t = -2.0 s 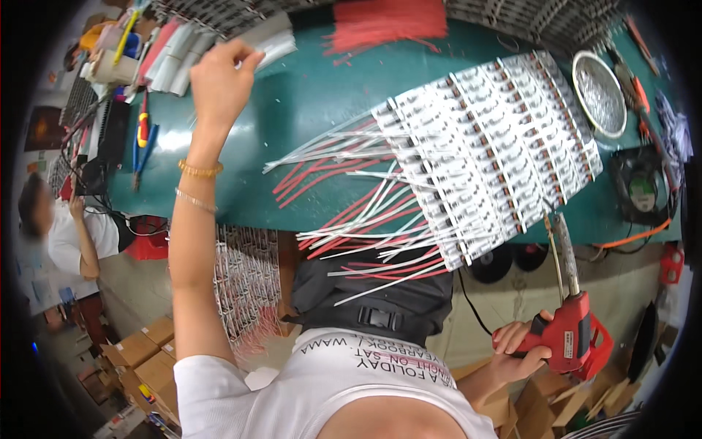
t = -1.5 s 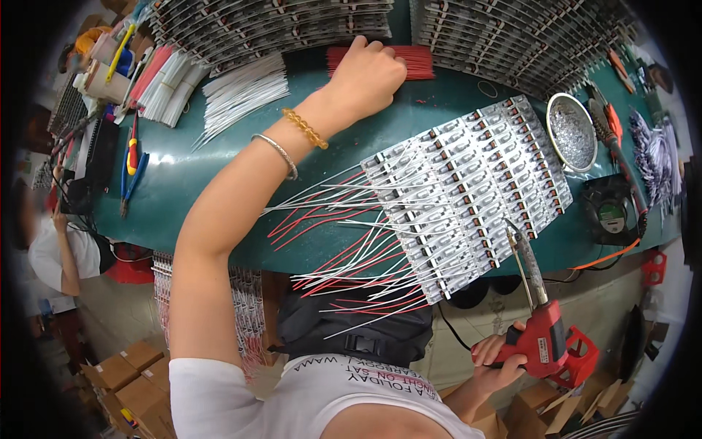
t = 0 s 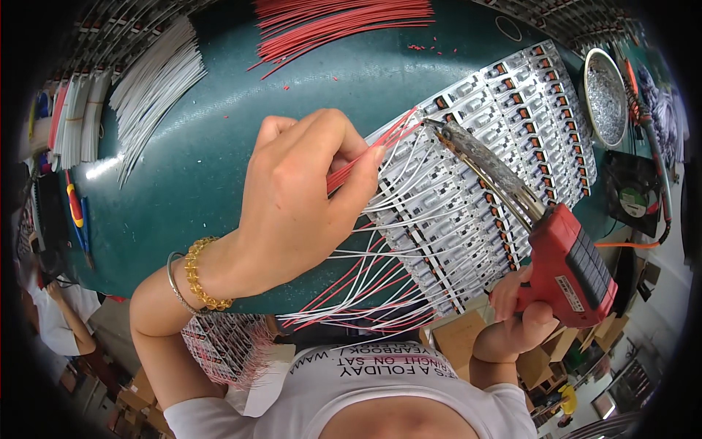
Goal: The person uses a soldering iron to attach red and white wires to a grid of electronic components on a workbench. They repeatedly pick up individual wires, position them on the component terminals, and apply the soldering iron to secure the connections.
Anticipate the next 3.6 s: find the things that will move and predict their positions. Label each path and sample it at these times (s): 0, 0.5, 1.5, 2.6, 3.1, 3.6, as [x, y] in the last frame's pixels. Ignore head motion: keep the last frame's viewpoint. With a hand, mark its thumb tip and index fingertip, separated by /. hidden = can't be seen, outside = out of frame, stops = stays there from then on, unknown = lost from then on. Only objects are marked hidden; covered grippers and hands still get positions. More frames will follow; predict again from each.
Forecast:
red soldering gun: [562, 239] [563, 246] [548, 261] [567, 277] [554, 272] [553, 281]
small bunch of red wires: [344, 172] [346, 170] [367, 179] [383, 173] [380, 186] [383, 184]
left hand: [369, 155]/[352, 164] [367, 156]/[354, 162] [396, 162]/[376, 172] [404, 170]/[392, 173] [404, 176]/[389, 182] [403, 174]/[389, 180]
right hand: [549, 311]/[527, 261] [550, 317]/[531, 249] [524, 325]/[516, 274] [544, 341]/[531, 268] [532, 338]/[518, 274] [526, 345]/[520, 273]

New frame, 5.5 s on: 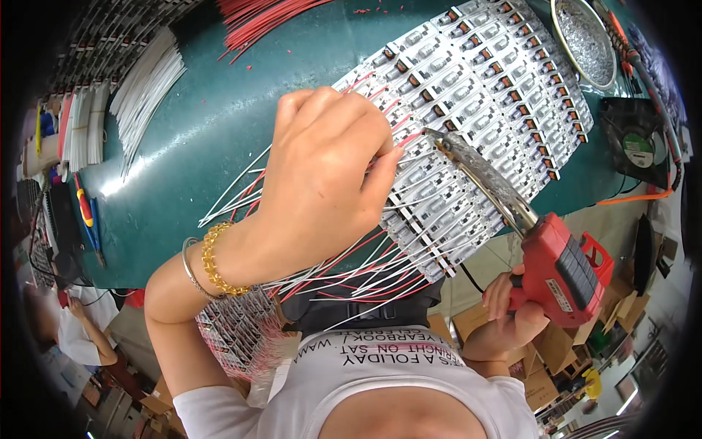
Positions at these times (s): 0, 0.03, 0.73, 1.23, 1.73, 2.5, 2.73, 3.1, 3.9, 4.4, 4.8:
red soldering gun: [551, 247] [550, 247] [565, 260] [559, 268] [548, 268] [563, 273] [552, 271] [553, 275] [566, 263] [572, 267] [564, 290]
small bunch of red wires: [373, 164] [373, 164] [402, 130] [397, 163] [399, 163] [430, 152] [437, 161] hidden hidden hidden hidden
small bunch of red wires: hidden hidden hidden hidden hidden hidden hidden hidden hidden [316, 127] [401, 190]
left hand: [379, 151]/[376, 157] [379, 151]/[376, 157] [380, 139]/[372, 141] [415, 151]/[399, 165] [415, 154]/[398, 166] [417, 158]/[410, 159] [417, 165]/[415, 164] unknown
right hand: [538, 318]/[516, 253] [535, 317]/[517, 254] [548, 326]/[528, 249] [546, 335]/[525, 261] [529, 331]/[519, 268] [543, 338]/[530, 264] [537, 335]/[523, 272] [533, 334]/[524, 274] [549, 314]/[532, 260] [554, 316]/[536, 261] [540, 355]/[524, 277]

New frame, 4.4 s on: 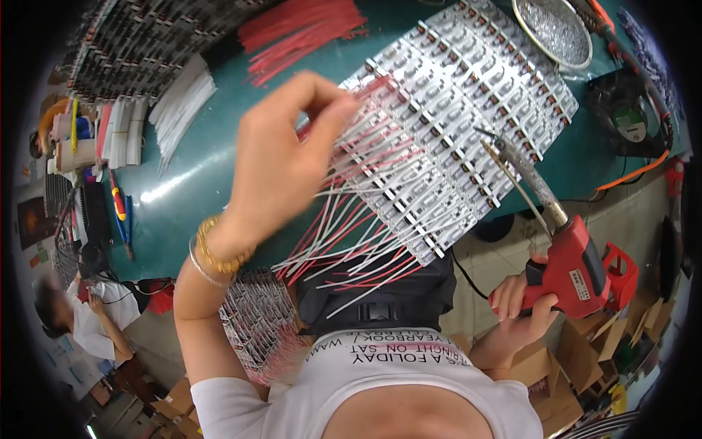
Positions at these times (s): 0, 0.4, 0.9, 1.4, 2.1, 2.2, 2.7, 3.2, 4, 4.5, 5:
red soldering gun: [571, 250] [567, 277] [551, 281] [566, 279] [546, 293] [549, 293] [566, 292] [554, 294] [576, 305] [555, 299] [557, 297]
small bunch of red wires: [311, 126] [388, 179] [405, 172] [410, 159] [400, 191] [398, 196] [391, 217] [402, 218] [451, 202] stops
left hand: [347, 106]/[337, 105] [396, 176]/[388, 177] [399, 175]/[393, 178] [396, 171]/[391, 173] unknown
right hand: [557, 303]/[535, 249] [545, 346]/[527, 270] [540, 343]/[527, 284] [547, 340]/[527, 274] [519, 347]/[523, 291] [527, 349]/[527, 286] [547, 354]/[540, 277] [531, 349]/[525, 295] [552, 360]/[543, 290] [543, 350]/[532, 298] [539, 357]/[537, 291]

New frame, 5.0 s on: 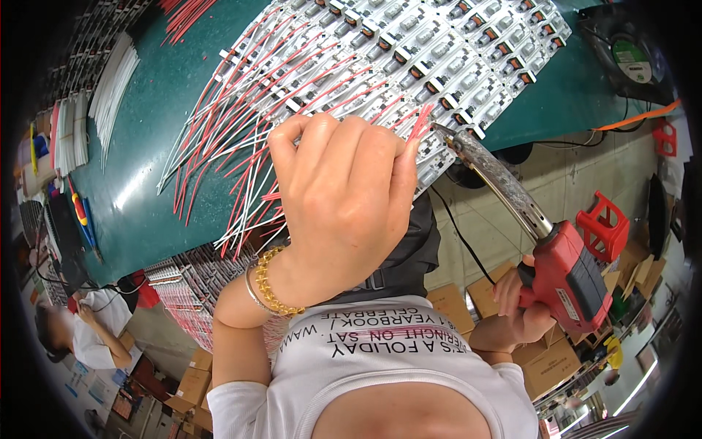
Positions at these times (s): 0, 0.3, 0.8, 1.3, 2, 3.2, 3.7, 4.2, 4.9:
red soldering gun: [560, 255] [569, 261] [568, 267] [566, 273] [569, 272] [553, 274] [565, 275] [598, 260] [581, 155]
white circuit board panel: [400, 57] [400, 57] [400, 57] [400, 57] [400, 57] [400, 57] [400, 57] [396, 53] [320, 111]
small bunch of red wires: [422, 138] [425, 141] [429, 146] [428, 150] hidden [441, 159] [438, 156] [423, 86] [233, 64]
right hand: [543, 328]/[536, 247] [553, 326]/[538, 239] [551, 328]/[539, 256] [548, 334]/[533, 265] [546, 331]/[539, 258] [531, 328]/[523, 269] [539, 329]/[534, 256] [569, 313]/[565, 235] [532, 313]/[553, 155]

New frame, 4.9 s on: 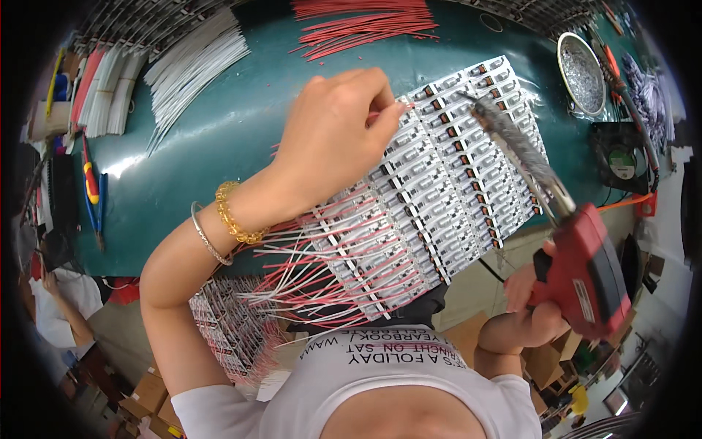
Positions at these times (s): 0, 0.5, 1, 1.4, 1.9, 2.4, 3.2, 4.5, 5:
red soldering gun: [579, 241] [546, 206] [543, 216] [554, 229] [536, 228] [539, 237] [561, 255] [535, 241] [535, 244]
small bunch of red wires: [374, 116] [377, 121] [376, 121] [374, 126] [397, 132] [395, 135] hidden hidden hidden
left hand: [397, 106]/[377, 108] [395, 115]/[379, 118] [393, 116]/[377, 118] [397, 128]/[400, 115] [398, 129]/[395, 129] [401, 128]/[394, 129] [386, 25]/[378, 17] [391, 153]/[375, 152] [392, 152]/[376, 151]
right hand: [556, 314]/[561, 237] [538, 273]/[518, 230] [529, 281]/[516, 228] [535, 291]/[516, 233] [527, 290]/[504, 244] [526, 301]/[508, 241] [548, 305]/[528, 249] [524, 301]/[502, 252] [518, 305]/[502, 254]

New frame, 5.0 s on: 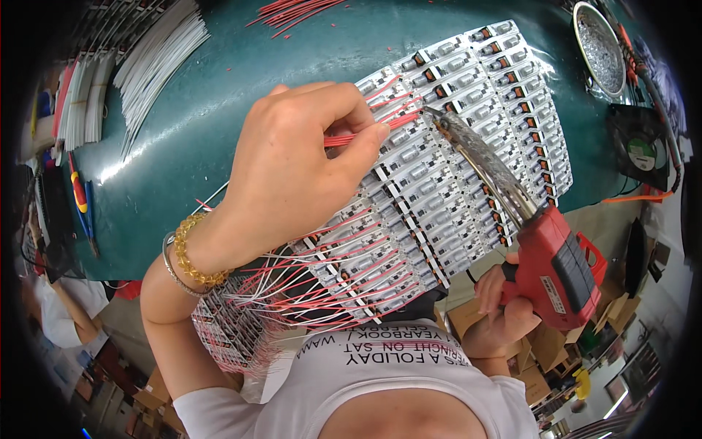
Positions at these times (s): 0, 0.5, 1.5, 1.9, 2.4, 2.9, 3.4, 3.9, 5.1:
red soldering gun: [546, 241] [546, 249] [552, 259] [551, 265] [540, 258] [555, 265] [550, 268] [551, 272] [546, 285]
small bunch of red wires: [340, 140] [342, 141] [341, 136] [360, 142] [364, 144] [360, 142] [373, 158] [377, 158] [391, 173]
left hand: [377, 135]/[357, 134] [376, 133]/[358, 136] [380, 131]/[365, 128] [393, 138]/[379, 138] [391, 138]/[377, 142] [388, 132]/[377, 130] [399, 152]/[386, 156] [398, 151]/[385, 156] [407, 167]/[396, 172]
right hand: [523, 314]/[508, 248] [518, 318]/[509, 244] [519, 329]/[518, 247] [531, 330]/[517, 256] [514, 328]/[505, 262] [531, 333]/[519, 257] [533, 333]/[513, 270] [528, 334]/[518, 265] [518, 348]/[513, 280]

